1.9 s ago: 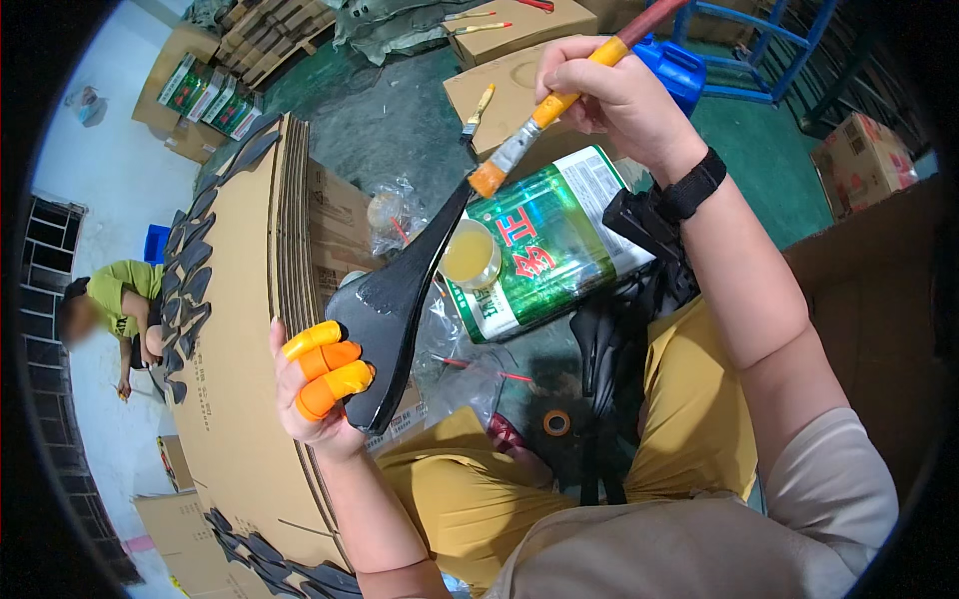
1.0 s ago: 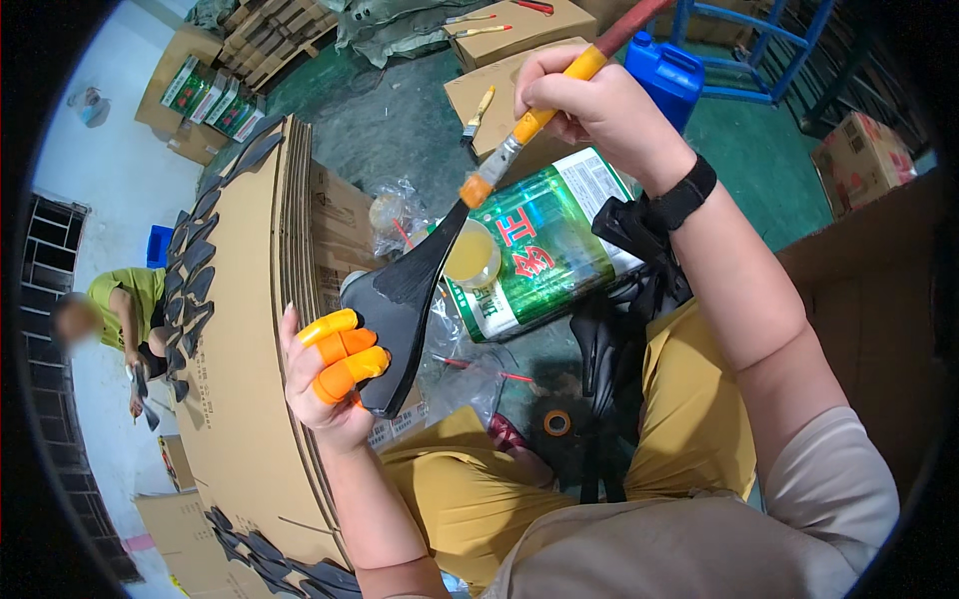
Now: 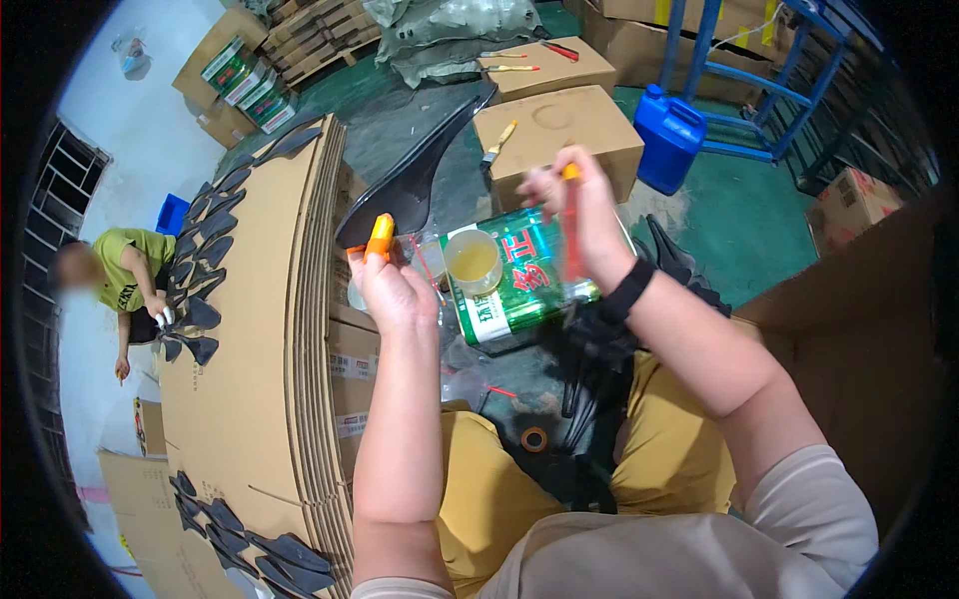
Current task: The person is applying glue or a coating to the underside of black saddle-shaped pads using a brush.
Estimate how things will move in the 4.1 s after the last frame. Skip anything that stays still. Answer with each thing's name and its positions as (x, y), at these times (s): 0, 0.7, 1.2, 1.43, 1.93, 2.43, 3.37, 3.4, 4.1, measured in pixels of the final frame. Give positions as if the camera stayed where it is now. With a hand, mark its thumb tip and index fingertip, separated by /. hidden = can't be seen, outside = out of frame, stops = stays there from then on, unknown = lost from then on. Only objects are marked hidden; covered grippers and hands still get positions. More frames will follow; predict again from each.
black two-lobed saddle pad: (411, 180) (519, 143) (570, 224) (563, 228) (561, 247) stops
long red and yellow brush: (571, 195) (601, 153) (631, 211) (605, 236) (597, 248) (657, 179) (643, 258) stops
left hand: (378, 236)/(360, 220) (499, 214)/(464, 171) (534, 304)/(543, 264) (531, 309)/(542, 275) (532, 309)/(544, 288) (539, 297)/(552, 282) stops
right hand: (536, 168)/(549, 172) (548, 161)/(577, 165) (614, 223)/(631, 202) (599, 243)/(614, 223) (595, 251)/(603, 231) (637, 178)/(638, 185) (602, 259)/(601, 259) (603, 261)/(602, 261) (602, 269)/(602, 275)

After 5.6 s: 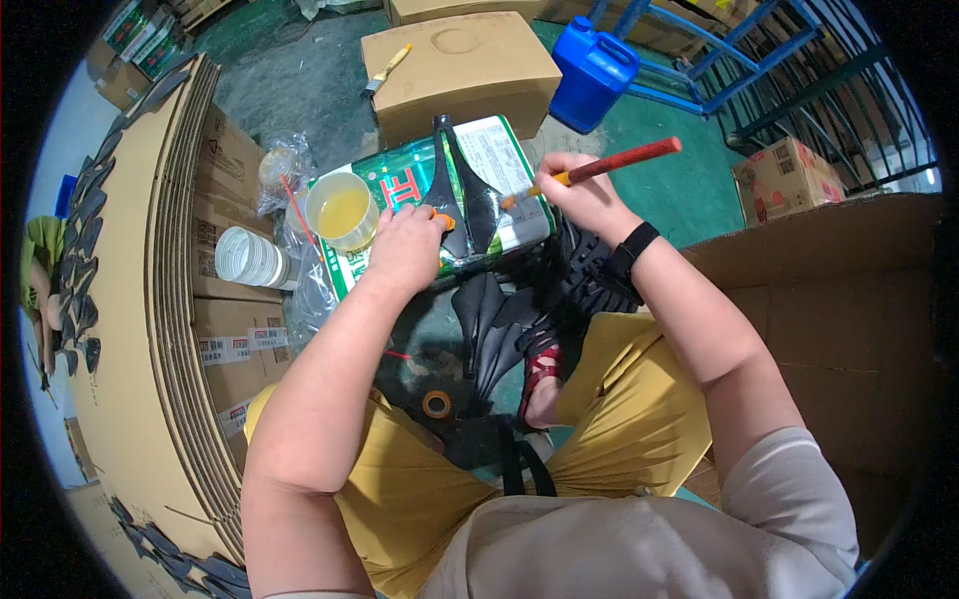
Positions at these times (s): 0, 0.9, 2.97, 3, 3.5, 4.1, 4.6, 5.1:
long red and yellow brush: (581, 174) (572, 180) (509, 156) (506, 157) (525, 152) (504, 206) (512, 212) (513, 192)
left hand: (427, 242)/(440, 227) (427, 245)/(441, 228) (429, 241)/(439, 232) (429, 240)/(438, 233) (427, 240)/(438, 232) (405, 242)/(409, 241) (355, 248)/(373, 223) (348, 252)/(361, 223)
right hand: (535, 181)/(541, 185) (530, 195)/(527, 197) (478, 189)/(491, 191) (478, 193)/(492, 194) (485, 169)/(493, 175) (464, 232)/(476, 231) (465, 232)/(477, 233) (464, 214)/(469, 214)

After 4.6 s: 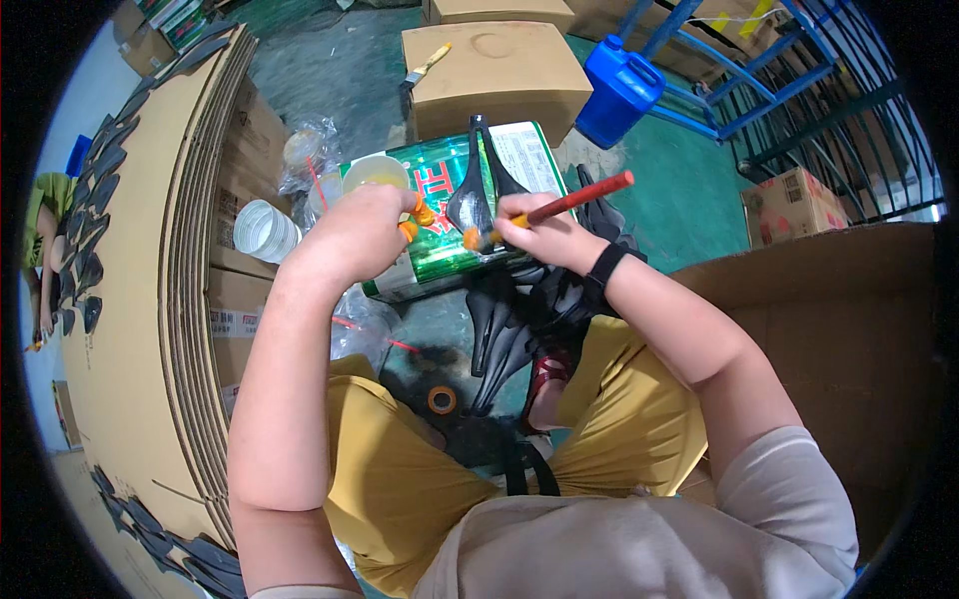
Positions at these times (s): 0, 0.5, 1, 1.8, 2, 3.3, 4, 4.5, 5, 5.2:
long red and yellow brush: (542, 213) (545, 194) (533, 245) (554, 207) (555, 217) (570, 235) (579, 221) (692, 124) (694, 108) (704, 99)
left hand: (392, 229)/(411, 208) (385, 232)/(399, 206) (367, 240)/(388, 210) (383, 235)/(402, 206) (383, 234)/(403, 203) (400, 222)/(411, 193) (407, 163)/(419, 132) (456, 115)/(448, 103) (479, 107)/(469, 104) (499, 92)/(498, 85)
right hand: (496, 227)/(506, 230) (497, 210)/(501, 211) (504, 253)/(492, 242) (511, 222)/(504, 220) (519, 221)/(513, 216) (533, 245)/(528, 247) (554, 245)/(552, 251) (651, 107)/(633, 117) (662, 86)/(640, 89) (675, 77)/(654, 76)

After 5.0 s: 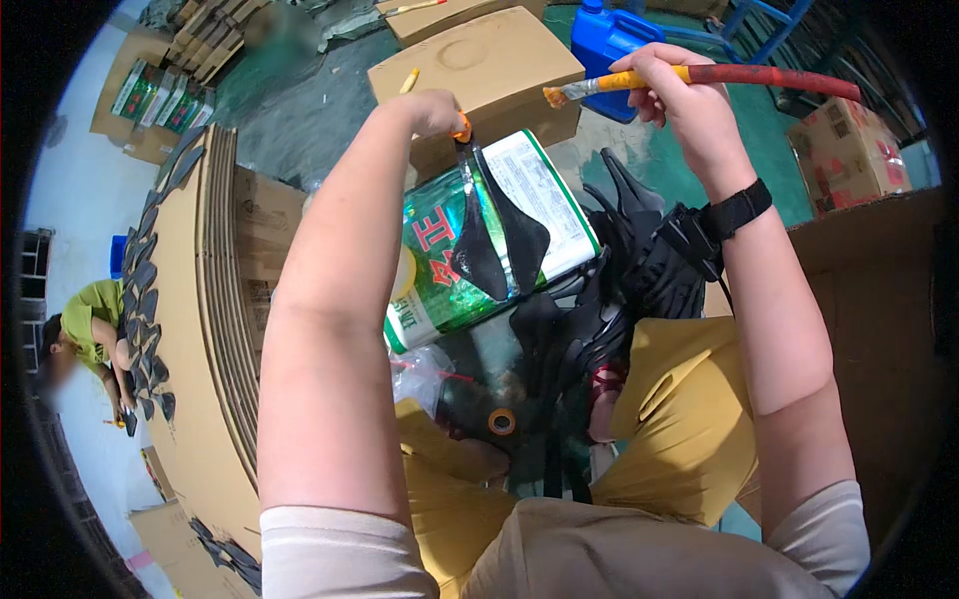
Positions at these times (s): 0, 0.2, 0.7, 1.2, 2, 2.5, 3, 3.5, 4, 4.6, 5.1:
black two-lobed saddle pad: (491, 225) (496, 217) (169, 324) (213, 524) (200, 415) (236, 385) (236, 382) (239, 402) (252, 468) (272, 475) (266, 480)
long red and yellow brush: (689, 75) (699, 58) outside (438, 63) (157, 342) (206, 414) (225, 382) (204, 385) (169, 459) (182, 482) (183, 497)
left hand: (462, 133)/(455, 129) (463, 121)/(465, 110) (53, 333)/(58, 296) (172, 563)/(169, 551) (234, 522)/(233, 513) (257, 506)/(254, 495) (279, 501)/(277, 492) (309, 493)/(302, 485) (318, 520)/(310, 513) (334, 532)/(321, 520) (325, 529)/(316, 517)
right hand: (639, 58)/(615, 70) (652, 40)/(627, 46) outside (411, 49)/(389, 68) (120, 328)/(145, 337) (177, 428)/(198, 425) (197, 398)/(218, 402) (185, 407)/(200, 409) (173, 485)/(184, 479) (189, 505)/(200, 499) (193, 522)/(200, 514)

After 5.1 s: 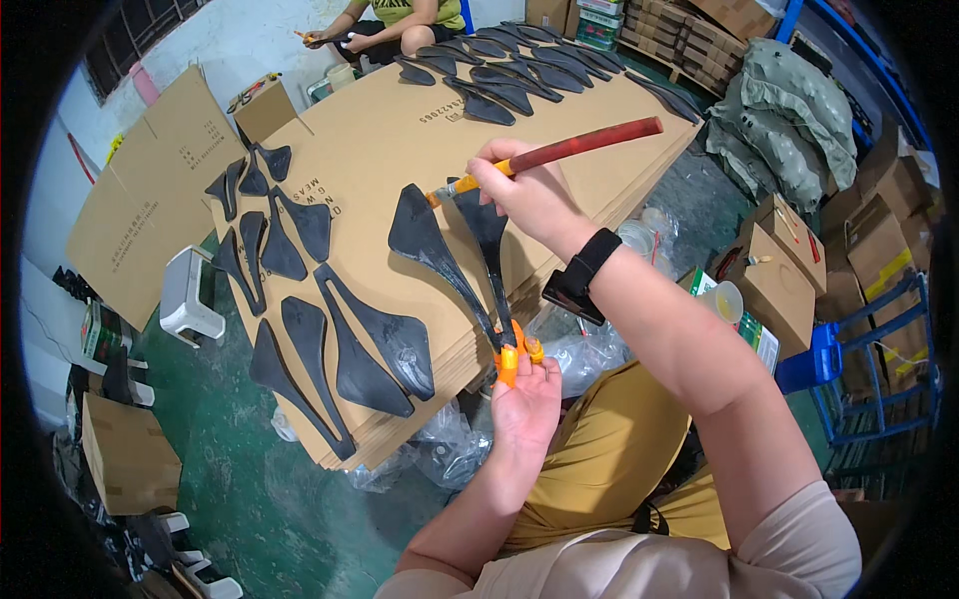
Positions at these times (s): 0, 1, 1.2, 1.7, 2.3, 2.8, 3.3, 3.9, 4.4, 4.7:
black two-lobed saddle pad: (457, 255) (431, 266) (427, 269) (437, 272) (429, 274) (426, 278) stops
long red and yellow brush: (527, 160) (587, 222) (594, 229) (568, 232) (562, 226) (556, 224) (539, 225) (517, 226) (508, 215) (501, 216)
left hand: (503, 353)/(511, 337) (478, 356)/(481, 340) (475, 357)/(480, 340) (481, 356)/(488, 341) (486, 355)/(494, 339) (484, 354)/(490, 338) (480, 357)/(487, 340) (471, 363)/(485, 346) (459, 370)/(488, 345) (485, 374)/(518, 355)
right hand: (472, 167)/(474, 178) (528, 220)/(525, 221) (537, 224)/(534, 227) (513, 229)/(513, 234) (509, 225)/(508, 230) (496, 221)/(494, 224) (477, 225)/(478, 228) (461, 229)/(465, 233) (456, 222)/(462, 229) (454, 223)/(458, 229)

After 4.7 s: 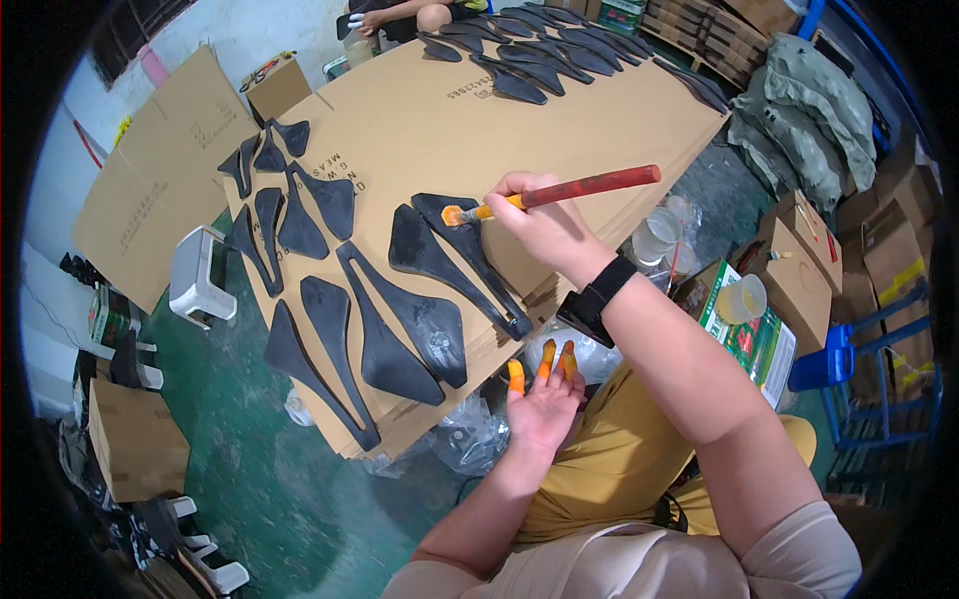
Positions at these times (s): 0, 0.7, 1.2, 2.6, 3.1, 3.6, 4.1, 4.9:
long red and yellow brush: (539, 196) (538, 187) (497, 196) (635, 214) (712, 280) (864, 354) (863, 378) (840, 366)
left hand: (512, 359)/(546, 341) (417, 426)/(428, 392) (254, 304)/(265, 260) (235, 334)/(290, 287) (309, 343)/(411, 255) (681, 266)/(734, 225) (833, 372)/(832, 355) (809, 340)/(804, 334)
right hand: (490, 202)/(492, 208) (486, 194)/(483, 198) (453, 209)/(456, 208) (589, 194)/(568, 184) (684, 256)/(666, 226) (866, 333)/(857, 288) (868, 362)/(871, 341) (836, 359)/(841, 336)

